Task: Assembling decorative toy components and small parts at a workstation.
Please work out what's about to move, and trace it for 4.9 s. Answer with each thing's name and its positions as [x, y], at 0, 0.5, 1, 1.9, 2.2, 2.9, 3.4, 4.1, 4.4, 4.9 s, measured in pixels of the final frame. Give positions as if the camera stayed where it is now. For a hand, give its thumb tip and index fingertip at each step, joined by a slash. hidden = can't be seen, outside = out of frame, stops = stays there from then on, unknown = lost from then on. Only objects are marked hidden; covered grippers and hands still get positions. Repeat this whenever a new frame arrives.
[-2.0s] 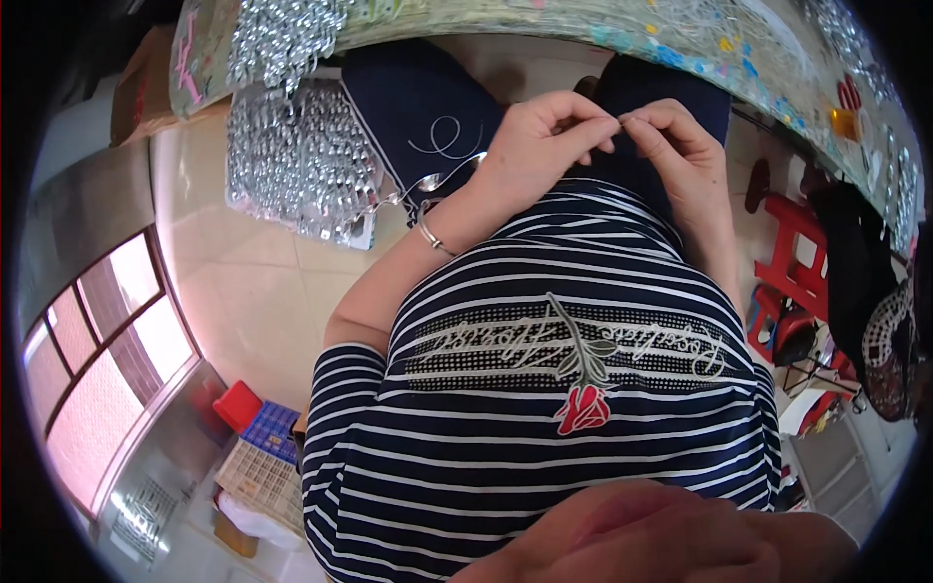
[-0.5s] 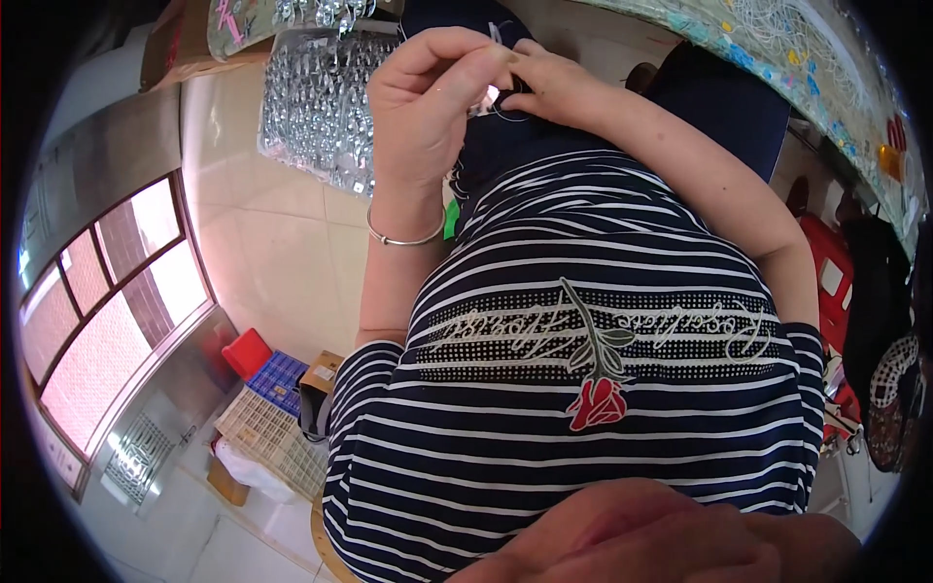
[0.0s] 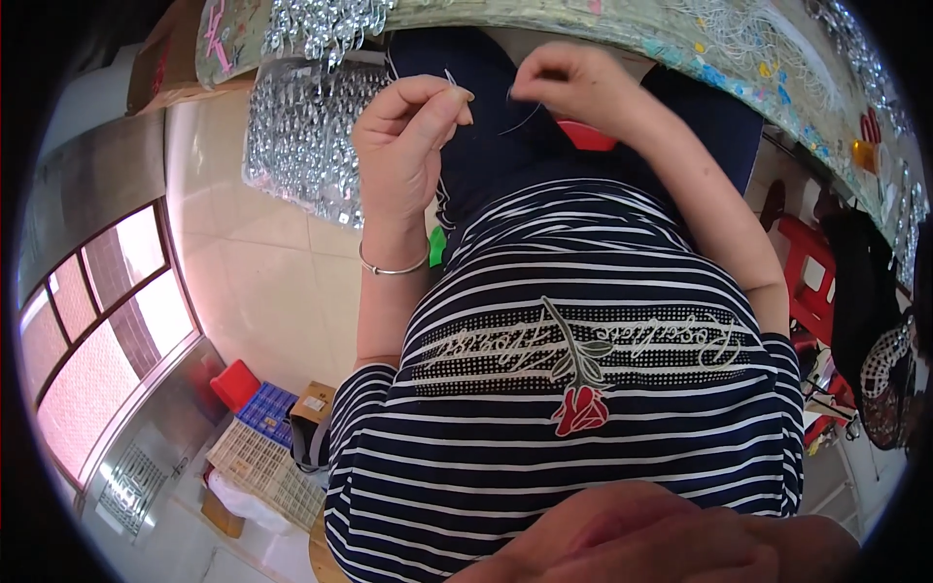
twisted silver spiral rod: [440, 204] [446, 176] [451, 149] [438, 140] [434, 137] [432, 134] [449, 121] stops
thin white string: [450, 80] [551, 94] [623, 79] [623, 61] [624, 61] [617, 58] [609, 47] [604, 45] [610, 64] [602, 48]
left hand: [451, 98]/[454, 86] [544, 111]/[547, 104] [611, 95]/[611, 94] [609, 81]/[614, 81] [601, 75]/[605, 73] [584, 66]/[586, 59] [590, 61]/[595, 56] [594, 53]/[598, 59] [603, 72]/[602, 76] [591, 69]/[595, 65]
right hand: [524, 94]/[526, 91] outside [685, 46]/[663, 35] [637, 65]/[638, 66] [647, 50]/[649, 52] [658, 46]/[656, 56] [639, 43]/[627, 51] [625, 57]/[624, 52] [616, 52]/[611, 58] [630, 50]/[623, 42]

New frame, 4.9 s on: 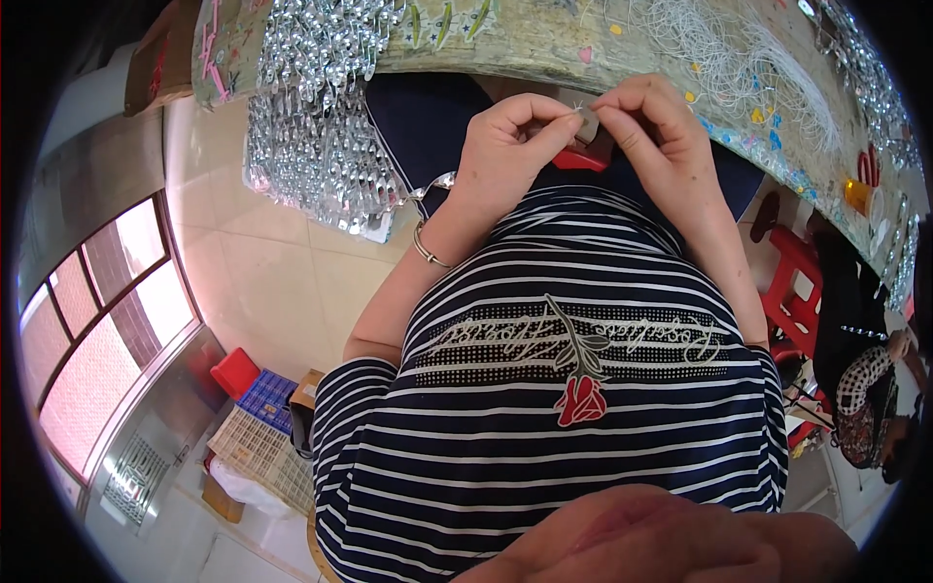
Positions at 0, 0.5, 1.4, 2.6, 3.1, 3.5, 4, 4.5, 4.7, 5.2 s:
twisted silver spiral rod: [442, 181] [447, 179] [443, 184] [423, 191] [533, 163] [480, 132] outside outside outside hidden
thin white string: [583, 108] [580, 112] [586, 115] [631, 109] [605, 125] [547, 91] hidden hidden hidden hidden
left hand: [571, 127]/[576, 122] [573, 131]/[577, 125] [578, 125]/[579, 125] [564, 142]/[567, 136] [548, 179]/[556, 149] [478, 151]/[484, 132] outside outside outside outside
right hand: [610, 114]/[604, 103] [601, 127]/[599, 112] [598, 119]/[596, 118] [722, 64]/[718, 69] [682, 59]/[676, 68] [665, 49]/[656, 54] outside outside outside [533, 87]/[547, 91]

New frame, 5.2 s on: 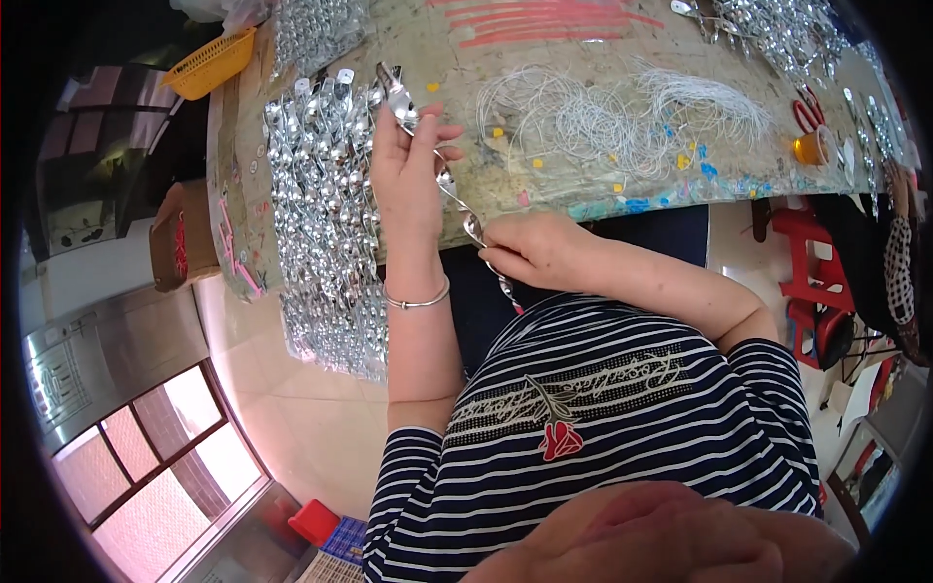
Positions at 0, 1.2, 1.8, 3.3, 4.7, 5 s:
twisted silver spiral rod: [449, 187] [518, 265] [530, 273] [483, 246] [495, 257] [497, 260]
left hand: [420, 121]/[402, 101] [520, 283]/[519, 257] [531, 293]/[531, 263] [508, 251]/[508, 233] [511, 267]/[506, 235] [515, 270]/[506, 235]
right hand: [491, 256]/[504, 250] [626, 65]/[634, 62] [630, 55]/[633, 60] [530, 244]/[529, 225] [538, 243]/[539, 245] [541, 238]/[544, 240]

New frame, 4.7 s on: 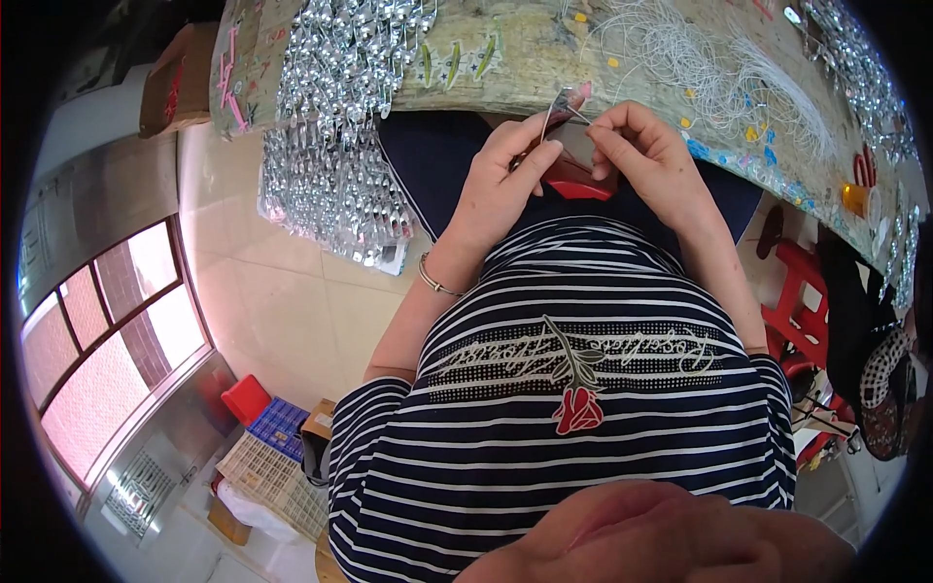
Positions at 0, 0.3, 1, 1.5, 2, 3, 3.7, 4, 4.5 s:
twisted silver spiral rod: [545, 128] [545, 133] [546, 137] [559, 153] [557, 159] [565, 177] [511, 196] [483, 206] [441, 223]
thin white string: [580, 117] [582, 113] [586, 119] [588, 123] [586, 124] [589, 148] [564, 175] [576, 164] [576, 142]
left hand: [553, 149]/[556, 116] [555, 155]/[557, 116] [555, 160]/[558, 120] [567, 176]/[573, 134] [572, 183]/[579, 132] [561, 201]/[581, 157] [550, 185]/[557, 177] [500, 180]/[506, 173] [568, 156]/[576, 146]
right hand: [595, 133]/[593, 137] [600, 130]/[599, 135] [601, 130]/[600, 136] [596, 131]/[595, 136] [595, 137]/[595, 137] [602, 144]/[598, 144] [583, 170]/[582, 164] [655, 154]/[652, 151] [593, 142]/[593, 138]

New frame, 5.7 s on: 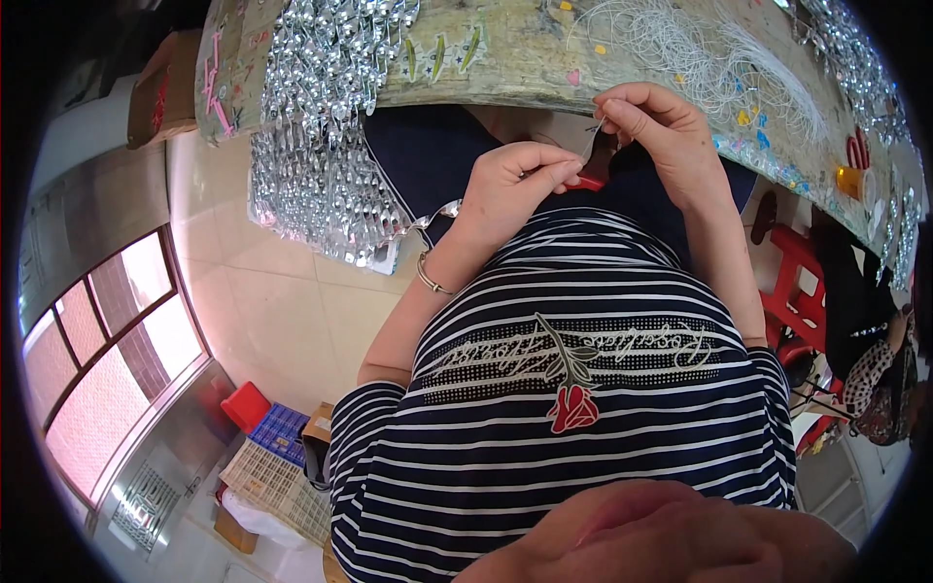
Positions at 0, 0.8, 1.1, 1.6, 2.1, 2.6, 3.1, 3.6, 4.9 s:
twisted silver spiral rod: [446, 210] [444, 211] [446, 210] [442, 213] [443, 212] [444, 211] [431, 215] [440, 217] [429, 230]
thin white string: [595, 138] [593, 144] [597, 135] [566, 148] [558, 149] [554, 149] [578, 134] [576, 128] [580, 139]
left hand: [569, 169]/[578, 163] [573, 160]/[578, 159] [571, 164]/[579, 161] [562, 161]/[568, 157] [559, 162]/[565, 158] [558, 164]/[557, 162] [568, 158]/[572, 142] [563, 146]/[568, 144] [569, 148]/[576, 137]
right hand: [614, 107]/[601, 100] [620, 104]/[603, 92] [622, 93]/[605, 92] [585, 152]/[579, 143] [575, 157]/[572, 147] [569, 154]/[571, 146] [593, 119]/[587, 119] [593, 118]/[581, 120] [588, 124]/[583, 127]

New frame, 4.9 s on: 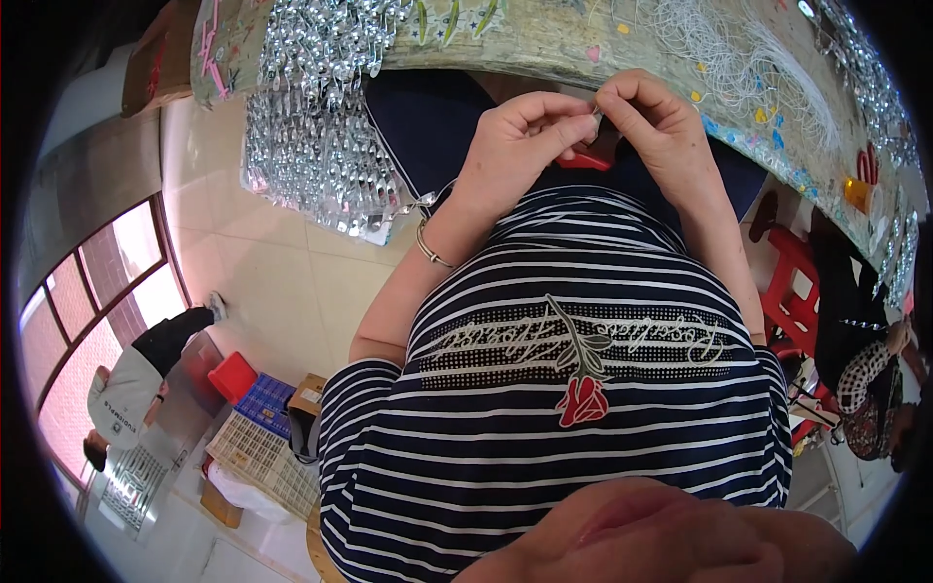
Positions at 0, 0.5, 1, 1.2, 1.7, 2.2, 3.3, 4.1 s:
thin white string: [596, 115] [591, 108] [587, 114] [589, 115] [589, 115] [587, 117] [577, 114] [584, 122]
left hand: [585, 123]/[592, 113] [576, 121]/[580, 113] [578, 122]/[580, 116] [577, 122]/[581, 118] [577, 124]/[581, 120] [582, 126]/[584, 123] [572, 123]/[577, 117] [580, 130]/[581, 134]
right hand: [606, 100]/[600, 104] [618, 102]/[596, 99] [602, 119]/[589, 113] [603, 116]/[592, 113] [603, 115]/[592, 111] [603, 119]/[593, 109] [600, 135]/[597, 124] [591, 111]/[586, 113]

